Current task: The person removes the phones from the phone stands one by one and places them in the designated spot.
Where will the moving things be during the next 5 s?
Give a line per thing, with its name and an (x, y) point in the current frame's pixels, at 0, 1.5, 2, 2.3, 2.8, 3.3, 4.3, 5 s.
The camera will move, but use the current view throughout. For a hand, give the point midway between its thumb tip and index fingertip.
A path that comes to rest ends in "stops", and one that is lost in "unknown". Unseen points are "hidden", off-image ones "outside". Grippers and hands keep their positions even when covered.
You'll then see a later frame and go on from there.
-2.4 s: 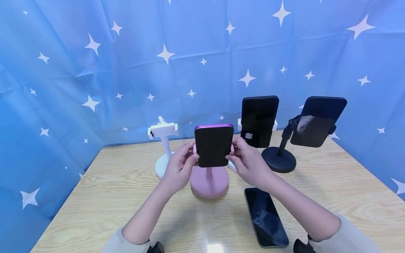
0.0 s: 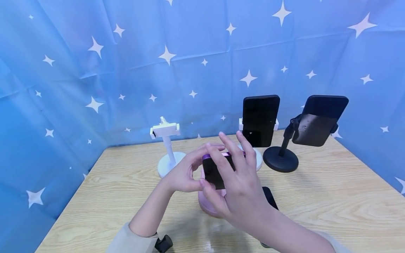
purple-edged smartphone: (217, 171) (215, 167) (213, 166) (213, 165) (212, 165) (213, 166) (221, 175) (224, 184)
right hand: (211, 162) (212, 155) (212, 155) (211, 157) (211, 156) (211, 157) (216, 165) (221, 169)

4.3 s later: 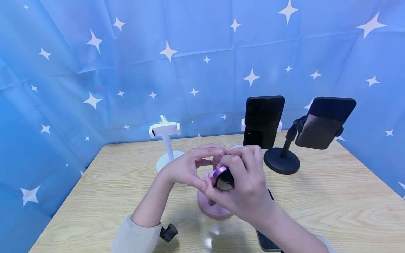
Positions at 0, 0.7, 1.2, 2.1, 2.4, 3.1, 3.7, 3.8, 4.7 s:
pink phone stand: (210, 202) (209, 198) (218, 191) (216, 183) (210, 172) (208, 155) stops
purple-edged smartphone: (225, 180) (228, 191) (263, 202) (295, 209) (299, 214) (299, 216) stops
left hand: (225, 172) (227, 171) (231, 167) (227, 156) (222, 145) (219, 130) (216, 130) stops
right hand: (220, 169) (225, 174) (256, 176) (278, 181) (281, 188) (282, 192) (283, 194) (283, 195) (278, 194)

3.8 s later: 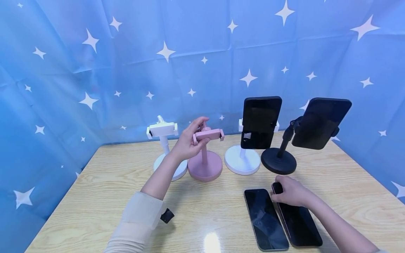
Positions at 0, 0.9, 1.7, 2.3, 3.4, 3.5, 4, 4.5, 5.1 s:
purple-edged smartphone: (297, 217) (295, 217) (295, 217) (294, 218) (303, 223) stops
left hand: (214, 130) (213, 130) (213, 128) (212, 127) (226, 156) (234, 154) (246, 123) (249, 121) (249, 127)
right hand: (280, 195) (276, 194) (274, 195) (274, 196) (272, 163) (274, 154) (281, 124) (279, 122) (279, 129)

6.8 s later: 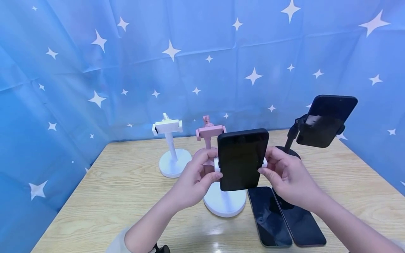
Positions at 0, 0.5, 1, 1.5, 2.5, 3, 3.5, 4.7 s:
black smartphone: (242, 160) (243, 165) (243, 163) (239, 164) (238, 164) (237, 163) stops
left hand: (227, 167) (227, 172) (238, 168) (237, 167) (233, 172) stops
right hand: (263, 165) (263, 169) (261, 157) (222, 148) (228, 149) stops

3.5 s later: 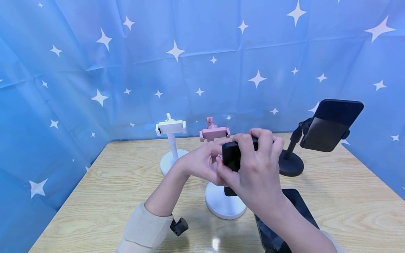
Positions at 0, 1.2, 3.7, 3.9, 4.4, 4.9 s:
white phone stand: (225, 197) (223, 195) (219, 196) (220, 196) (227, 190) (228, 186)
black smartphone: (242, 165) (241, 168) hidden (240, 184) (255, 188) (287, 196)
left hand: (236, 175) (238, 177) (244, 168) (245, 166) (250, 166) (251, 162)

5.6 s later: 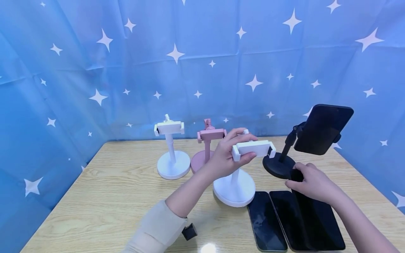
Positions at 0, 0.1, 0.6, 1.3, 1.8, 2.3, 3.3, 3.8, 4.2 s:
white phone stand: (235, 175) (238, 173) (244, 163) (247, 158) (246, 156) (244, 154) stops
black smartphone: (317, 213) (321, 216) (329, 223) (329, 223) (329, 223) (328, 223) (323, 221) stops
left hand: (261, 148) (264, 147) (273, 135) (278, 131) (275, 130) (272, 127) (268, 126) stops
right hand: (294, 178) (297, 181) (302, 192) (304, 191) (304, 191) (303, 192) (300, 191) stops

